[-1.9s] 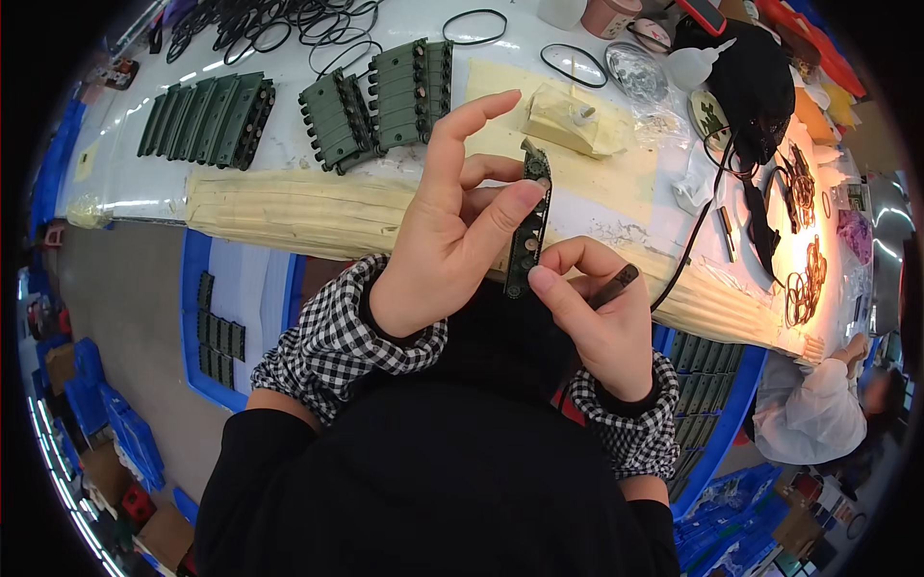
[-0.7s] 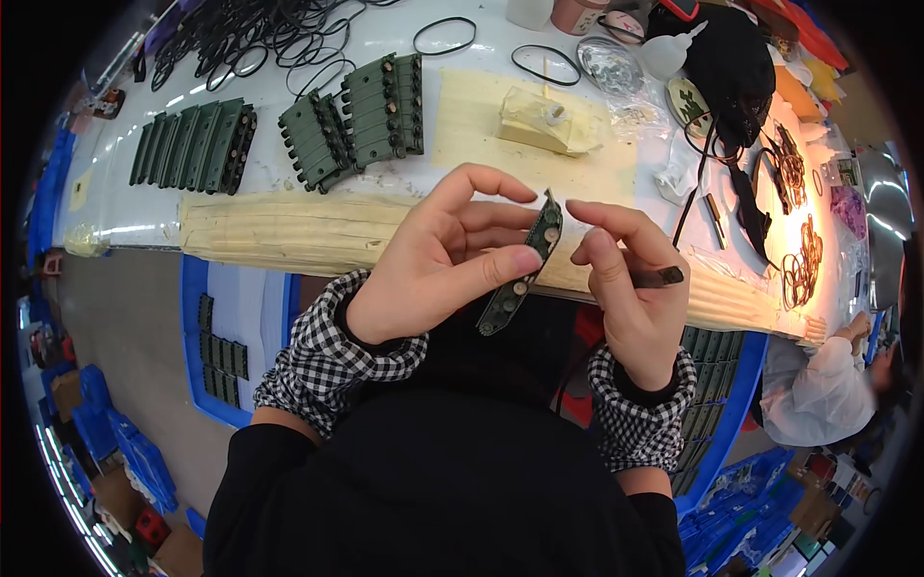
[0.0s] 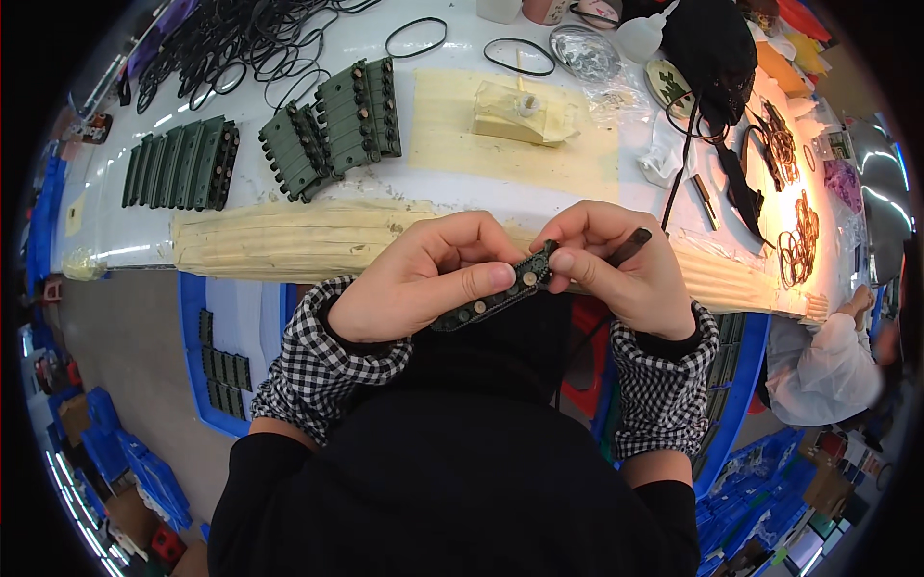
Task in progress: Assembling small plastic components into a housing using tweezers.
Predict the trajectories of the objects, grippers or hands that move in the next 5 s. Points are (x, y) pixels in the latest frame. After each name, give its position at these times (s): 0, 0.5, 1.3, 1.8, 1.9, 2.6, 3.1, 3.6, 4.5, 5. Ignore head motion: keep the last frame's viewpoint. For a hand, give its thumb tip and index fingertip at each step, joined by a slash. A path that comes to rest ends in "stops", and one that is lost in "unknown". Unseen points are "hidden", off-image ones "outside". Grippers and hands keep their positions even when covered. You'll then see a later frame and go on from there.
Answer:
green toy tank chassis: (495, 291) (487, 279) (475, 266) (473, 268) (472, 268) (450, 247) (450, 248) (451, 250) (428, 168) (429, 181)
metal tweezers: (612, 260) (608, 281) (590, 287) (584, 292) (583, 292) (606, 297) (590, 272) (583, 281) (580, 134) (670, 167)
thin glue applicator needle: (521, 94) (521, 94) (521, 94) (521, 94) (521, 94) (521, 94) (521, 94) (521, 94) (527, 95) (551, 139)
left hand: (507, 277)/(514, 273) (495, 292)/(504, 268) (498, 275)/(493, 249) (491, 282)/(484, 250) (496, 280)/(487, 257) (476, 261)/(467, 236) (478, 259)/(467, 236) (477, 260)/(468, 239) (455, 191)/(443, 155) (455, 203)/(445, 169)
right hand: (553, 257)/(542, 249) (542, 274)/(545, 257) (528, 267)/(533, 246) (524, 275)/(524, 246) (522, 275)/(523, 245) (555, 300)/(573, 259) (537, 272)/(545, 251) (518, 284)/(520, 259) (542, 112)/(552, 93) (612, 117)/(617, 116)

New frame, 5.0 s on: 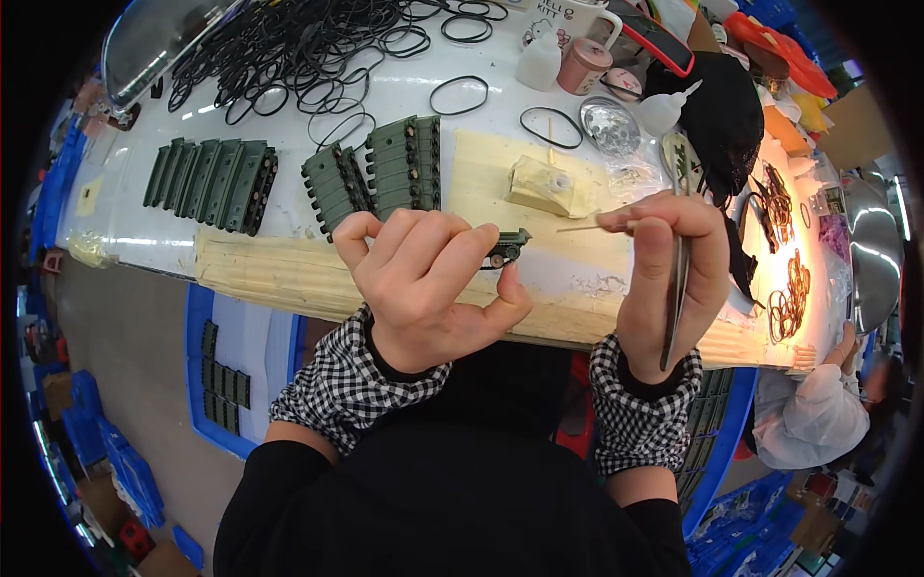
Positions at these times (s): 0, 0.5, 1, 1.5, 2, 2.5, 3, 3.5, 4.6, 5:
green toy tank chassis: (471, 248) (477, 262) (481, 265) (476, 263) (470, 258) (473, 260) (480, 259) (508, 276) (467, 258) (470, 263)
metal tweezers: (677, 260) (639, 266) (641, 266) (663, 236) (656, 252) (629, 261) (624, 216) (642, 276) (602, 207) (658, 295)
thin glue applicator needle: (583, 228) (559, 258) (562, 257) (590, 201) (588, 216) (553, 244) (580, 179) (554, 246) (572, 175) (566, 170)
left hand: (491, 269)/(488, 241) (498, 283)/(498, 250) (499, 286)/(499, 253) (494, 285)/(493, 253) (488, 279)/(488, 250) (493, 282)/(492, 250) (468, 256)/(471, 238) (477, 248)/(492, 246) (486, 275)/(474, 246) (492, 283)/(489, 254)
right hand: (636, 214)/(640, 212) (603, 227)/(593, 231) (602, 230)/(594, 228) (629, 185)/(623, 189) (611, 199)/(616, 205) (593, 223)/(584, 227) (600, 168)/(612, 168) (593, 237)/(593, 231) (577, 168)/(590, 161) (580, 280)/(601, 237)

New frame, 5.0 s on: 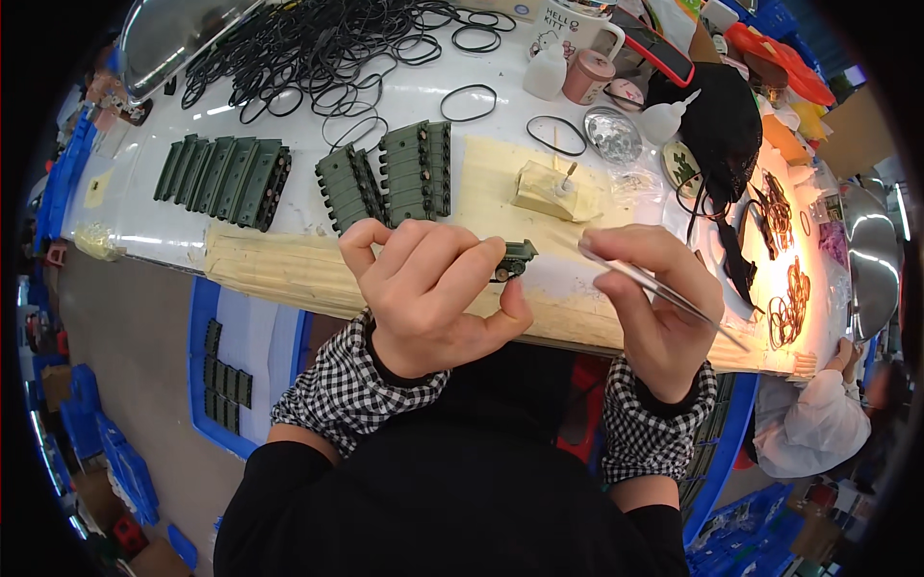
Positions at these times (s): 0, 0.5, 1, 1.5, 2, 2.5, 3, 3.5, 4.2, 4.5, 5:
metal tweezers: (657, 288) (637, 306) (630, 318) (624, 307) (622, 302) (621, 312) (626, 303) (626, 297) (619, 209) (644, 263) (628, 270)
thin glue applicator needle: (570, 172) (570, 172) (570, 172) (570, 172) (570, 172) (570, 172) (570, 172) (570, 172) (572, 177) (562, 243) (557, 249)
left hand: (498, 279)/(496, 250) (507, 285)/(504, 262) (507, 292)/(502, 274) (507, 291)/(504, 270) (505, 287)/(499, 260) (507, 288)/(498, 266) (502, 286)/(510, 275) (504, 278)/(503, 272) (489, 268)/(483, 259) (497, 272)/(492, 263) (498, 278)/(496, 271)
right hand: (582, 275)/(602, 233) (565, 307)/(572, 275) (557, 310)/(565, 284) (552, 296)/(559, 281) (554, 294)/(559, 277) (548, 297)/(556, 282) (554, 292)/(564, 276) (557, 289)/(561, 272) (588, 169)/(600, 165) (602, 229)/(598, 223) (587, 237)/(583, 231)

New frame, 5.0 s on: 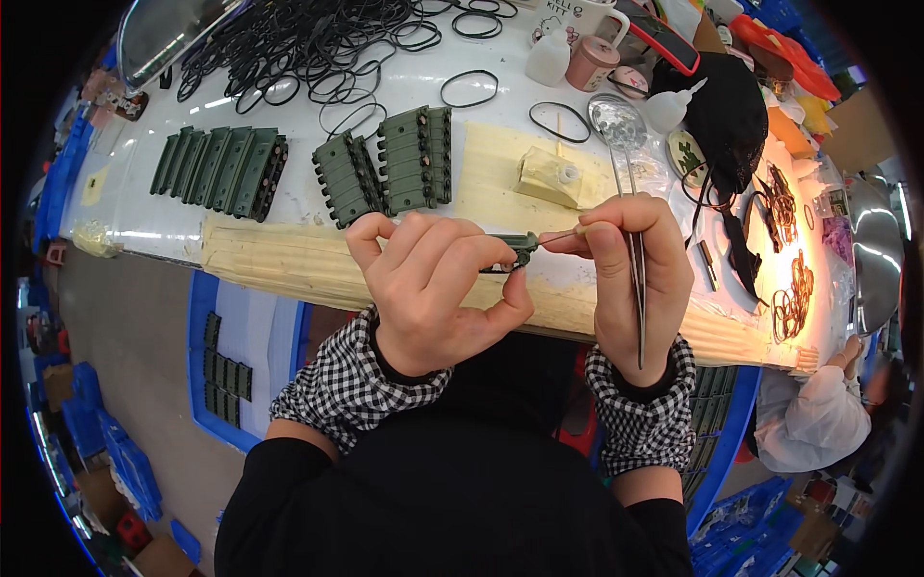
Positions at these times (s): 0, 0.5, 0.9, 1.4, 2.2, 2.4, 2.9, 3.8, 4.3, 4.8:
green toy tank chassis: (479, 251) (474, 249) (470, 244) (477, 246) (479, 253) (479, 254) (477, 253) (544, 278) (534, 294) (539, 256)
metal tweezers: (635, 260) (627, 212) (639, 238) (638, 284) (631, 280) (633, 281) (633, 286) (627, 259) (614, 280) (665, 218)
thin glue applicator needle: (562, 237) (588, 167) (568, 160) stops
left hand: (500, 267)/(499, 259) (494, 262)/(488, 256) (493, 259)/(484, 251) (499, 261)/(490, 252) (500, 268)/(482, 266) (498, 267)/(479, 264) (497, 267)/(481, 257) (521, 263)/(530, 227) (516, 264)/(525, 250) (536, 291)/(542, 242)
right hand: (593, 224)/(589, 218) (606, 165)/(615, 159) (598, 212)/(616, 181) (558, 280)/(566, 252) (552, 273)/(557, 258) (552, 271)/(556, 257) (549, 272)/(557, 257) (577, 261)/(597, 257) (563, 273)/(586, 271) (613, 189)/(615, 192)

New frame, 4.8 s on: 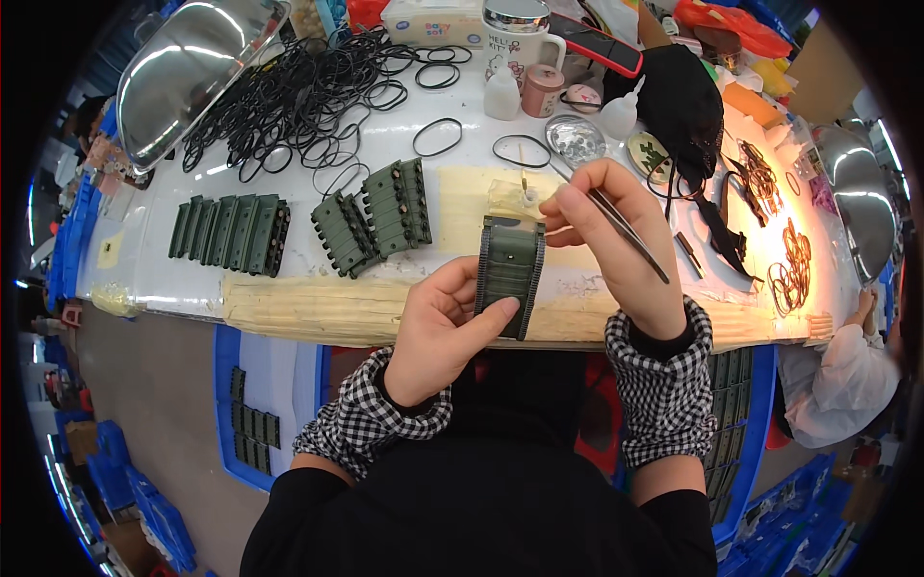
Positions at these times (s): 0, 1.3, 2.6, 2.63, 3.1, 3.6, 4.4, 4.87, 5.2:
green toy tank chassis: (508, 274) (481, 242) (493, 290) (490, 287) (392, 315) (188, 239) (200, 228) stops
metal tweezers: (612, 216) (584, 312) (549, 331) (548, 329) (561, 308) (572, 289) (578, 288) (574, 294) (586, 307)
left hand: (513, 306)/(514, 263) (475, 265)/(483, 252) (470, 320)/(473, 274) (462, 318)/(465, 258) (359, 310)/(395, 272) (193, 249)/(177, 236) (211, 229)/(206, 218) (197, 234)/(186, 220) (404, 204)/(366, 173)
right hand: (557, 202)/(564, 205) (508, 281)/(557, 285) (491, 311)/(519, 317) (489, 309)/(516, 316) (403, 395)/(414, 386) (519, 298)/(561, 287) (529, 291)/(563, 284) (522, 295)/(557, 281) (532, 313)/(573, 294)

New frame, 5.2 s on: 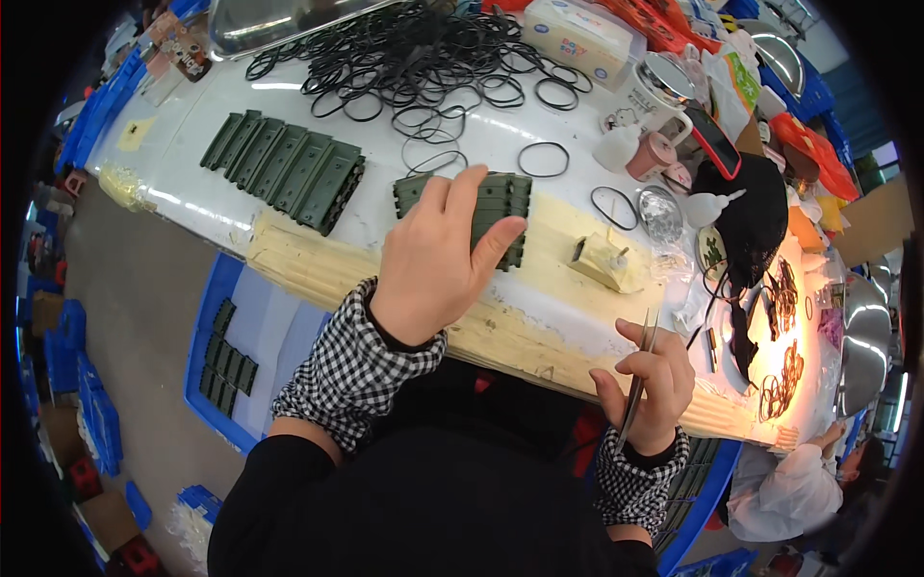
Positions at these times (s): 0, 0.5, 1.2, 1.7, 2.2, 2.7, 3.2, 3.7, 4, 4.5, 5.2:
metal tweezers: (638, 378) (737, 454) hidden hidden hidden hidden (729, 373) (681, 356) (681, 351) (683, 356) (675, 365)
green toy tank chassis: (495, 216) (478, 189) (497, 281) (484, 320) (510, 314) (508, 323) (565, 327) (545, 335) (542, 315) (535, 323) (533, 331)
black rubber track loop: hidden hidden hidden hidden hidden (792, 373) (692, 353) (611, 345) (607, 341) (602, 338) (599, 344)
left hand: (508, 223)/(476, 173) (482, 191)/(464, 130) (460, 256)/(515, 226) (478, 313)/(507, 252) (485, 292)/(542, 264) (488, 297)/(540, 283) (575, 330)/(594, 313) (556, 333)/(591, 325) (541, 295)/(586, 293) (529, 310)/(576, 305) (522, 320)/(578, 312)
right hand: (589, 367)/(631, 363) (751, 434)/(743, 420) (776, 417)/(773, 420) (788, 383)/(789, 390) (798, 369)/(800, 369) (800, 368)/(807, 367) (717, 346)/(726, 341) (636, 332)/(638, 327) (631, 334)/(619, 329) (631, 335)/(623, 314) (625, 341)/(628, 318)

